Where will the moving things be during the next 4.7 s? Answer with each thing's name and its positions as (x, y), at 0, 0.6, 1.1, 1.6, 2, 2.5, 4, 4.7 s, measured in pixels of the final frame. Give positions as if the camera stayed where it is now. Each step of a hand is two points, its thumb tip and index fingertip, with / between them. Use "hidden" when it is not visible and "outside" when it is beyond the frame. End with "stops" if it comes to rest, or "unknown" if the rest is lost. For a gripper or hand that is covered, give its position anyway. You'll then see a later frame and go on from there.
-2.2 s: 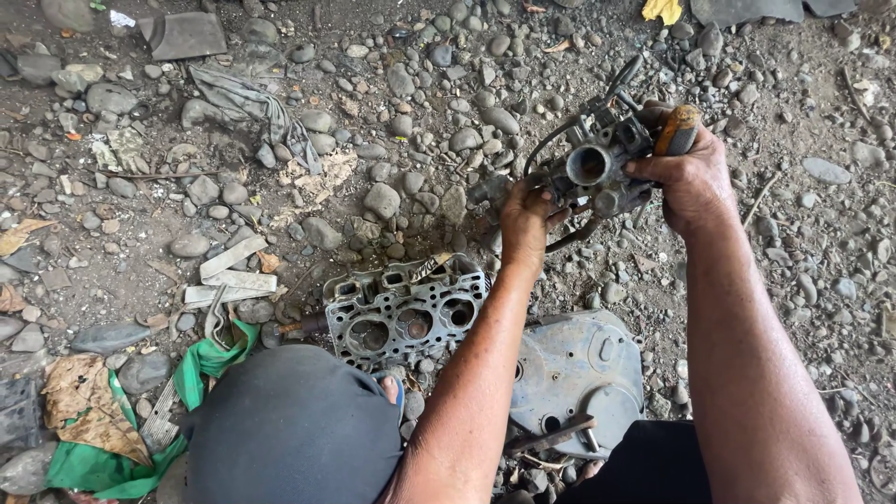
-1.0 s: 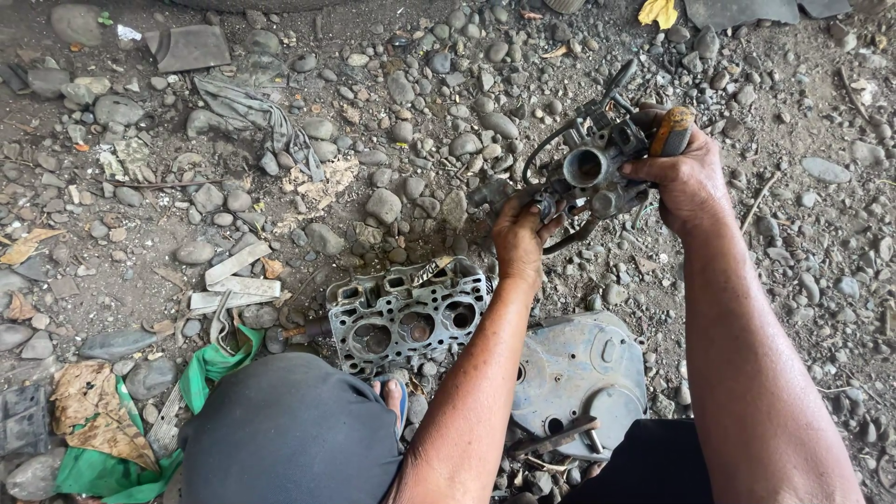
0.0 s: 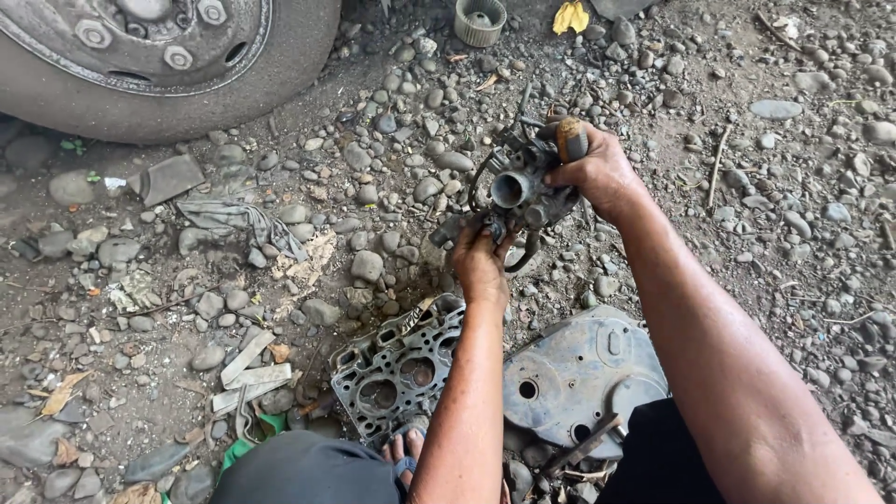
left hand: (488, 230)/(484, 215) (488, 234)/(485, 217) (515, 234)/(500, 216) (491, 227)/(486, 219) (482, 226)/(487, 221) (477, 219)/(482, 220) (498, 225)/(492, 219) (479, 214)/(484, 223)

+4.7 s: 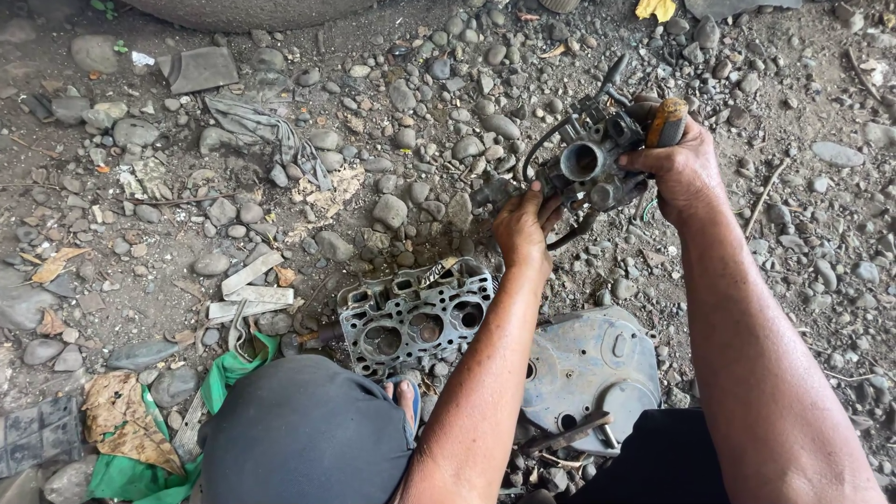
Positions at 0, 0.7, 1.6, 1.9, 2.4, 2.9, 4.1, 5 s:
grimy metal throttle body assembly with hoses: (580, 164) (581, 161) (578, 160) (576, 162) (574, 155) stops
orange and gray handled screwdriver: (665, 129) (666, 126) (666, 122) (664, 128) (661, 121) (642, 103) (654, 116) (656, 115)
left hand: (536, 181)/(536, 192) (534, 190)/(540, 186) (537, 177)/(542, 180) (539, 179)/(537, 180) (547, 185)/(542, 185) (533, 178)/(529, 174) (544, 188)/(535, 181) (535, 187)/(537, 179)
right hand: (602, 169)/(629, 108) (630, 165)/(631, 111) (612, 158)/(635, 109) (598, 159)/(627, 113) (600, 158)/(624, 112) (611, 150)/(621, 108) (606, 154)/(623, 111) (602, 154)/(623, 108)

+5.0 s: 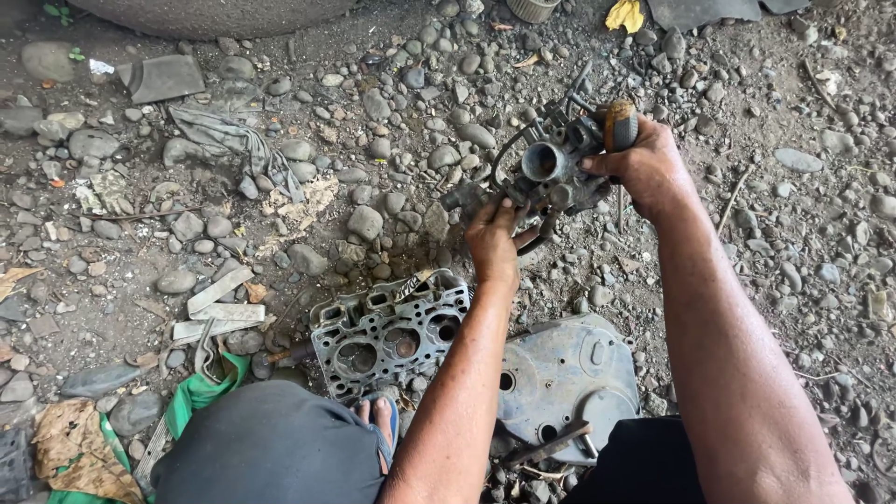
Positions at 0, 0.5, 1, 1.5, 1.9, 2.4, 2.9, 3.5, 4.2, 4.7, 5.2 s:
grimy metal throttle body assembly with hoses: (540, 165) (539, 160) (535, 163) (544, 155) (545, 153) (545, 154) (551, 154) (584, 148) (602, 157) (598, 152) (595, 155)
orange and gray handled screwdriver: (620, 132) (618, 128) (615, 133) (626, 128) (630, 131) (630, 131) (630, 126) (663, 131) (682, 140) (676, 138) (672, 139)
left hand: (506, 201)/(508, 194) (510, 193)/(507, 192) (503, 195)/(501, 190) (503, 189)/(507, 184) (520, 179)/(517, 172) (519, 187)/(527, 179) (512, 177)/(516, 182) (543, 177)/(546, 171) (558, 187)/(559, 173) (552, 180)/(563, 178) (543, 168)/(558, 175)
right hand: (569, 170)/(589, 124) (574, 170)/(594, 124) (571, 173)/(590, 133) (591, 159)/(602, 122) (596, 157)/(612, 115) (598, 159)/(608, 123) (598, 160)/(595, 125) (629, 157)/(631, 123) (643, 167)/(640, 131) (639, 167)/(638, 139) (635, 171)/(631, 131)

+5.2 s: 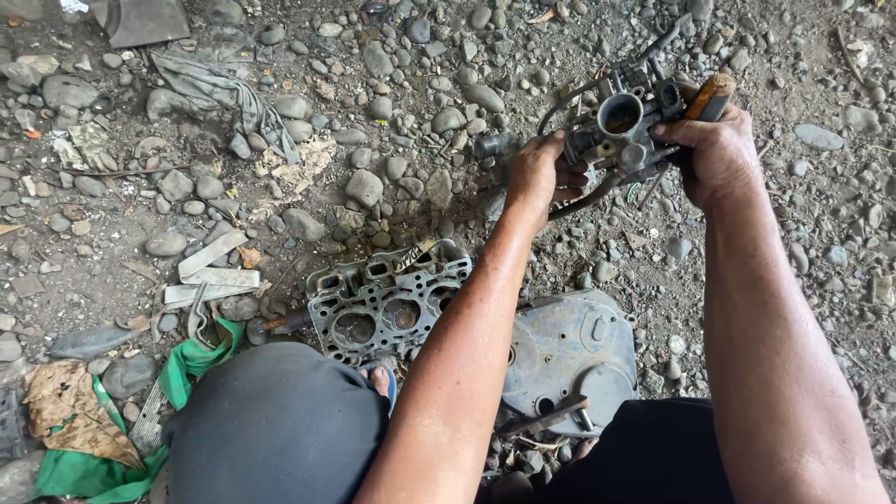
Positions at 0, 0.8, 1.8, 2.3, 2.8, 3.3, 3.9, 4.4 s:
grimy metal throttle body assembly with hoses: (616, 120) (612, 125) (609, 123) (602, 120) stops
left hand: (558, 134)/(573, 142) (566, 154)/(555, 129) (572, 164)/(565, 130) (560, 152)/(552, 127) (550, 153)/(542, 137) (549, 164)/(540, 141) (551, 168)/(547, 144) (543, 155)/(546, 147)
right hand: (660, 139)/(659, 95) (658, 138)/(659, 89) (659, 136)/(662, 88) (654, 132)/(655, 91) (635, 133)/(656, 87) (654, 135)/(657, 88) stops

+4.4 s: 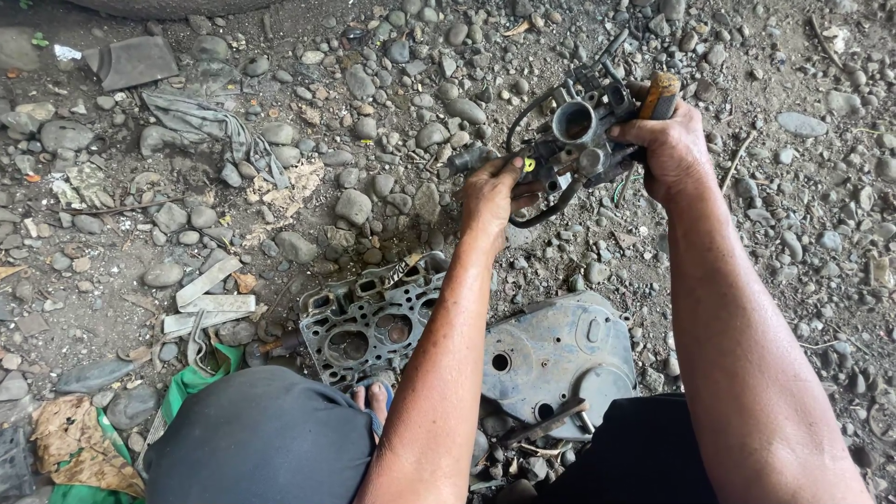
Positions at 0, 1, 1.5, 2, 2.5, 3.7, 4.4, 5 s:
right hand: (621, 137)/(622, 91) (615, 137)/(622, 92) (610, 137)/(621, 91) (614, 136)/(617, 90) (606, 136)/(623, 89) (598, 139)/(613, 89) (631, 143)/(627, 95) (626, 143)/(621, 95)

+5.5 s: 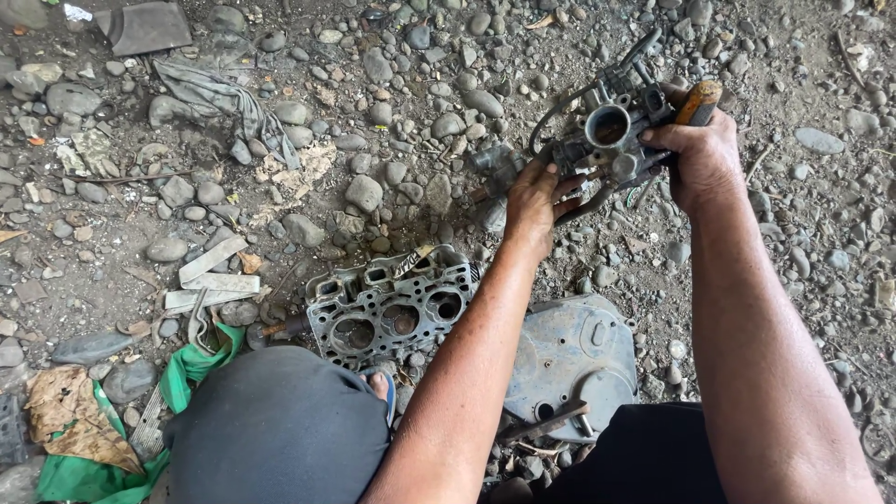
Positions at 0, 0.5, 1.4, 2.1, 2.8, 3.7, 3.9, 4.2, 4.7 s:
grimy metal throttle body assembly with hoses: (602, 133) (603, 133) (601, 124) (626, 135) (641, 152) (634, 147) (634, 149) (629, 142) (629, 141)
orange and gray handled screwdriver: (694, 111) (697, 111) (691, 106) (703, 101) (722, 123) (712, 119) (713, 121) (706, 116) (706, 114)
left hand: (553, 168)/(550, 143) (555, 167)/(557, 148) (555, 163)/(567, 154) (571, 164)/(571, 155) (582, 194)/(586, 182) (584, 169)/(579, 165) (583, 167)/(579, 164) (571, 167)/(578, 163) (564, 168)/(571, 163)
right hand: (654, 146)/(655, 91) (653, 147)/(657, 95) (651, 138)/(662, 76) (675, 141)/(676, 114) (688, 167)/(693, 141) (678, 156)/(684, 137) (678, 157)/(684, 136) (674, 149)/(680, 132) (673, 150)/(679, 128)

